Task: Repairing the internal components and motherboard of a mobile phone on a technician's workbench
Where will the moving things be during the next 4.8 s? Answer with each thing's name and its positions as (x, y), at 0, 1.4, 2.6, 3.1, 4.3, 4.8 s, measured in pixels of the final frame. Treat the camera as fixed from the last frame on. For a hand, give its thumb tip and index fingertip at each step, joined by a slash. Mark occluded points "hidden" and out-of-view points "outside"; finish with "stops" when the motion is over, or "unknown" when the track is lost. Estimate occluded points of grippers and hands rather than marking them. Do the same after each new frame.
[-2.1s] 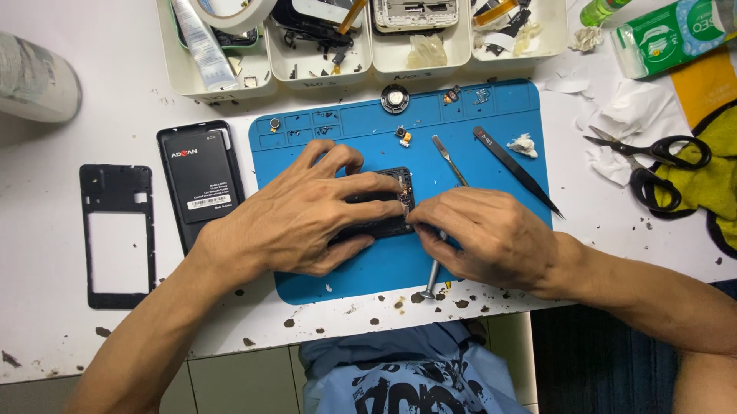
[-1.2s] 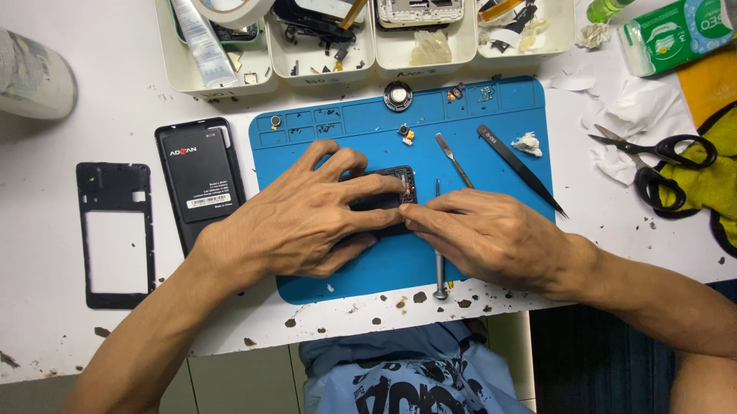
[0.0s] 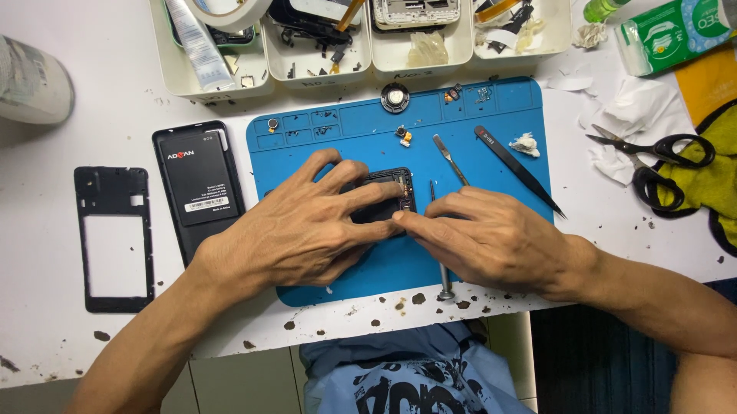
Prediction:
silver precision screwdriver: (441, 253) (441, 253) (441, 253) (456, 240) (460, 243) (448, 247)
black tweezers: (518, 170) (518, 170) (518, 170) (518, 170) (586, 217) (504, 302)
left hand: (365, 241)/(392, 225) (370, 247)/(408, 229) (347, 252)/(359, 173) (344, 246)/(354, 189) (333, 247)/(392, 187) (336, 226)/(367, 197)
right hand: (416, 235)/(401, 213) (467, 192)/(460, 176) (474, 263)/(488, 244) (453, 260)/(471, 262) (563, 227)/(568, 205) (430, 287)/(454, 254)

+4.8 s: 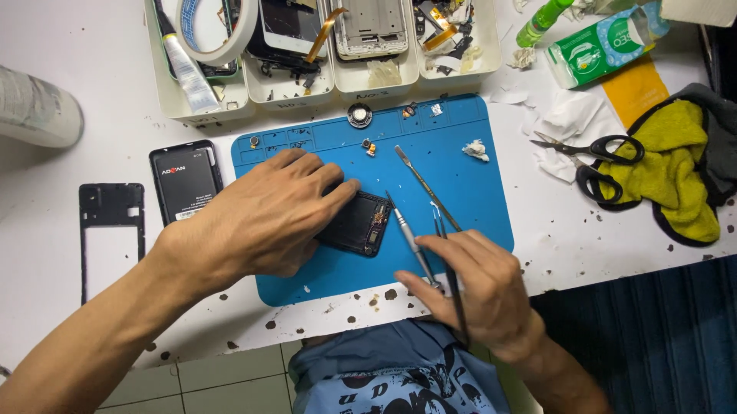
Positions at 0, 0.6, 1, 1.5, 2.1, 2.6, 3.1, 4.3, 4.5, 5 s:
opened black phone with exposed motherboard: (336, 216) (355, 218) (346, 212) (338, 204) stops
silver precision screwdriver: (412, 241) (461, 212) (464, 206) (461, 208) stops
black tweezers: (453, 279) (497, 249) (501, 239) (546, 281) (419, 282) (422, 280) (419, 281) (410, 262) (411, 262) (420, 259)
left hand: (312, 227)/(337, 199) (330, 228)/(352, 210) (321, 238)/(365, 212) (326, 289)/(342, 260) (382, 311)/(358, 263) (391, 313)/(356, 263) stops
right hand: (395, 276)/(415, 246) (465, 228)/(475, 217) (469, 222)/(482, 206) (564, 280)/(528, 228) (380, 275)/(378, 262) (381, 272)/(378, 262) (377, 274)/(373, 264) (371, 270)/(372, 255) (371, 270)/(372, 256) (376, 267)/(379, 253)

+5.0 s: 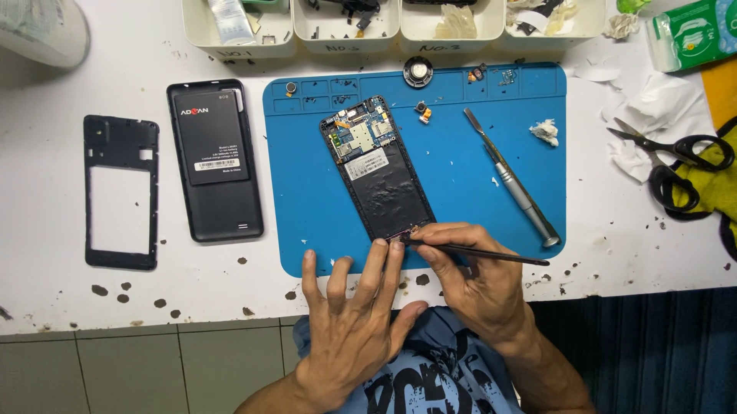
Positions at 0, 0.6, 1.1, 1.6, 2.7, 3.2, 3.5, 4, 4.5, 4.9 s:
black tweezers: (478, 252) (472, 253) (468, 254) (472, 255) (465, 254) (466, 252) (467, 253) (470, 254) (470, 255) (464, 257)

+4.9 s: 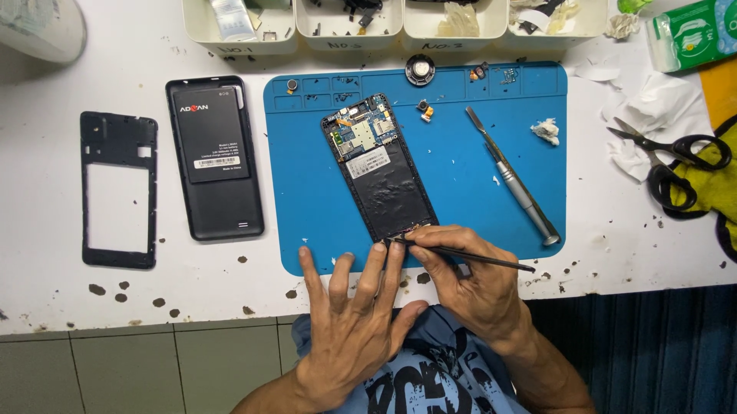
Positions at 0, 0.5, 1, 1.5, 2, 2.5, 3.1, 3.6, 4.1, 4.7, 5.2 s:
black tweezers: (465, 255) (464, 256) (474, 255) (468, 256) (459, 258) (460, 258) (471, 258) (471, 255) (494, 252) (487, 254) (489, 244)
right hand: (414, 254)/(418, 238) (415, 257)/(417, 241) (420, 253)/(425, 237) (417, 255)/(422, 239) (412, 259)/(414, 241) (414, 259)/(416, 241) (420, 256)/(424, 240) (421, 252)/(425, 238) (436, 248)/(446, 235) (431, 248)/(440, 236) (436, 240)/(442, 226)

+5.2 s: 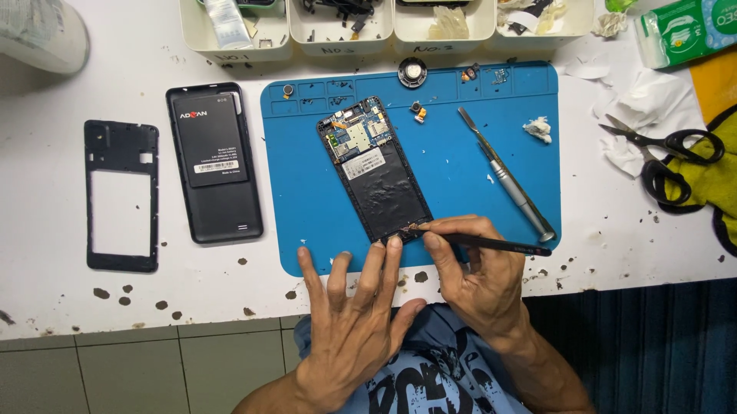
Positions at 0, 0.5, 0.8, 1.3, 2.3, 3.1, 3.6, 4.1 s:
black tweezers: (481, 241) (485, 242) (483, 242) (481, 243) (481, 244) (472, 247) (461, 242) (526, 229)
left hand: (425, 300)/(395, 242) (424, 301)/(399, 241) (424, 300)/(397, 242) (424, 300)/(397, 242) (425, 301)/(395, 244) (423, 313)/(396, 259) (425, 314)/(395, 259) (404, 317)/(388, 255)
right hand: (429, 239)/(435, 225) (433, 238)/(440, 226) (432, 238)/(437, 226) (429, 239)/(434, 225) (431, 241)/(434, 227) (426, 252)/(431, 239) (418, 252)/(422, 240) (475, 240)/(466, 229)

